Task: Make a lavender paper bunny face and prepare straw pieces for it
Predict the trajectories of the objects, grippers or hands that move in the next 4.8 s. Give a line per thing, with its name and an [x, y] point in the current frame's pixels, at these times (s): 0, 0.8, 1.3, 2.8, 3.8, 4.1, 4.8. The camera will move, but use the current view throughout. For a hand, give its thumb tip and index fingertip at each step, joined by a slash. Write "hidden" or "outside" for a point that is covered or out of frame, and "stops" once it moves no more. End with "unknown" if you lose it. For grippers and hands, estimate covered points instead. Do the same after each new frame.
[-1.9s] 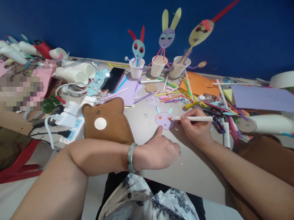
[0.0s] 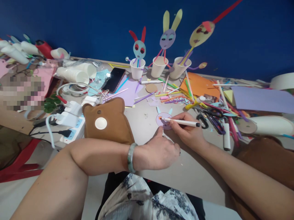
white marker with black cap: [182, 122] [195, 119] [243, 118] [201, 147] [191, 145] stops
lavender paper bunny face: [164, 120] [164, 120] [164, 120] [164, 120] [165, 121] [158, 125] [155, 130]
left hand: [174, 151]/[167, 151] [179, 153]/[170, 150] [182, 129]/[178, 134] [180, 147]/[176, 140] [185, 177]/[170, 167] [193, 182]/[174, 166] [157, 95]/[160, 94]
right hand: [169, 120]/[172, 122] [181, 115]/[184, 117] [219, 110]/[225, 119] [200, 143]/[197, 146] [186, 135]/[171, 121] [174, 140]/[165, 129] [191, 129]/[179, 125]

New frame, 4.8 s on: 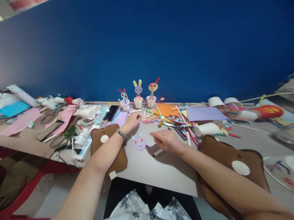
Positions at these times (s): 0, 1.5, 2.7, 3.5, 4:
yellow straw piece: hidden [147, 107] [143, 107] [137, 106] [135, 106]
yellow straw piece: hidden [167, 114] [165, 99] [158, 110] hidden
left hand: [139, 119]/[141, 118] [143, 115]/[143, 113] [144, 118]/[142, 116] [140, 113]/[138, 112] [138, 111]/[136, 110]
right hand: [155, 136]/[151, 135] [174, 115]/[175, 117] [167, 106]/[169, 106] [160, 109]/[160, 111] [156, 111]/[158, 110]

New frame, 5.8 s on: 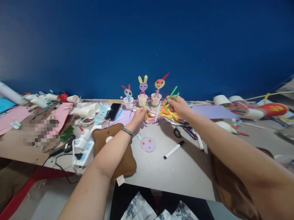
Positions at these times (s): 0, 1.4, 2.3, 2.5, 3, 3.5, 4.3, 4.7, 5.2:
yellow straw piece: [145, 111] [152, 112] hidden hidden hidden hidden hidden hidden hidden
left hand: [148, 108]/[149, 112] [162, 113]/[159, 121] [155, 116]/[155, 117] [157, 117]/[157, 116] [161, 113]/[163, 114] [160, 113]/[157, 116] [162, 113]/[156, 120] [160, 110]/[157, 116] [159, 110]/[158, 114]

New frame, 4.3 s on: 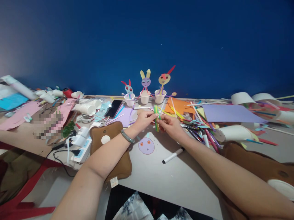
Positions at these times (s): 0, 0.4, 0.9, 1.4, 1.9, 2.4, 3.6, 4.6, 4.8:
left hand: [162, 114]/[157, 120] [160, 110]/[157, 116] [159, 109]/[159, 113] [161, 110]/[157, 116] [164, 111]/[162, 117] [162, 111]/[163, 114] [162, 110]/[163, 116] [162, 110]/[163, 114] [162, 109]/[162, 113]
right hand: [154, 119]/[158, 123] [157, 116]/[159, 124] [162, 113]/[156, 115] [158, 116]/[158, 124] [156, 118]/[156, 125] [156, 120]/[153, 128] [156, 120]/[153, 127] [152, 123]/[155, 131] [152, 123]/[155, 130]

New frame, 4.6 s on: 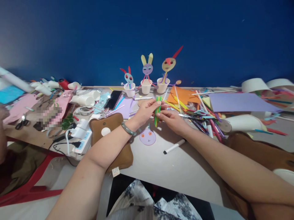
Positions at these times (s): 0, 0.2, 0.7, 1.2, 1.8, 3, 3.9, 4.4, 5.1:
black-handled scissors: hidden hidden hidden hidden hidden hidden [193, 89] [187, 104] [177, 107]
left hand: [165, 99]/[166, 104] [165, 99]/[165, 103] [162, 99]/[165, 102] [160, 99]/[162, 101] [159, 97]/[160, 101] [157, 96]/[156, 99] [159, 96]/[158, 100] [164, 100]/[162, 104] [170, 108]/[169, 109]

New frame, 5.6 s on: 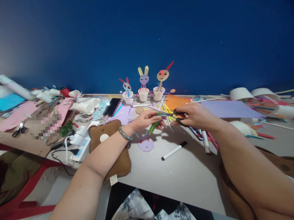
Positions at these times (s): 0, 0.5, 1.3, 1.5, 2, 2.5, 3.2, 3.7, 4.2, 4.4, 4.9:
bunch of green and yellow straws: [155, 123] [154, 123] [145, 111] [144, 111] [147, 112] [150, 114] [151, 115] [148, 113] [146, 111] stops
black-handled scissors: [174, 116] [175, 113] [169, 126] [169, 127] [168, 127] [169, 128] [169, 129] [167, 129] [165, 127] stops
left hand: [165, 117]/[163, 121] [163, 114]/[162, 117] [143, 100]/[145, 102] [144, 99]/[144, 101] [148, 100]/[148, 102] [153, 102]/[153, 105] [155, 104]/[155, 107] [151, 102]/[151, 104] [146, 99]/[146, 102] [145, 99]/[146, 101] [143, 98]/[144, 101]
right hand: [171, 121]/[181, 119] [170, 117]/[185, 116] [169, 134]/[181, 129] [169, 134]/[180, 130] [167, 135]/[179, 131] [166, 136]/[179, 131] [166, 137]/[178, 133] [164, 136]/[176, 132] [160, 135]/[174, 131] [159, 135]/[173, 131] [158, 134]/[171, 133]

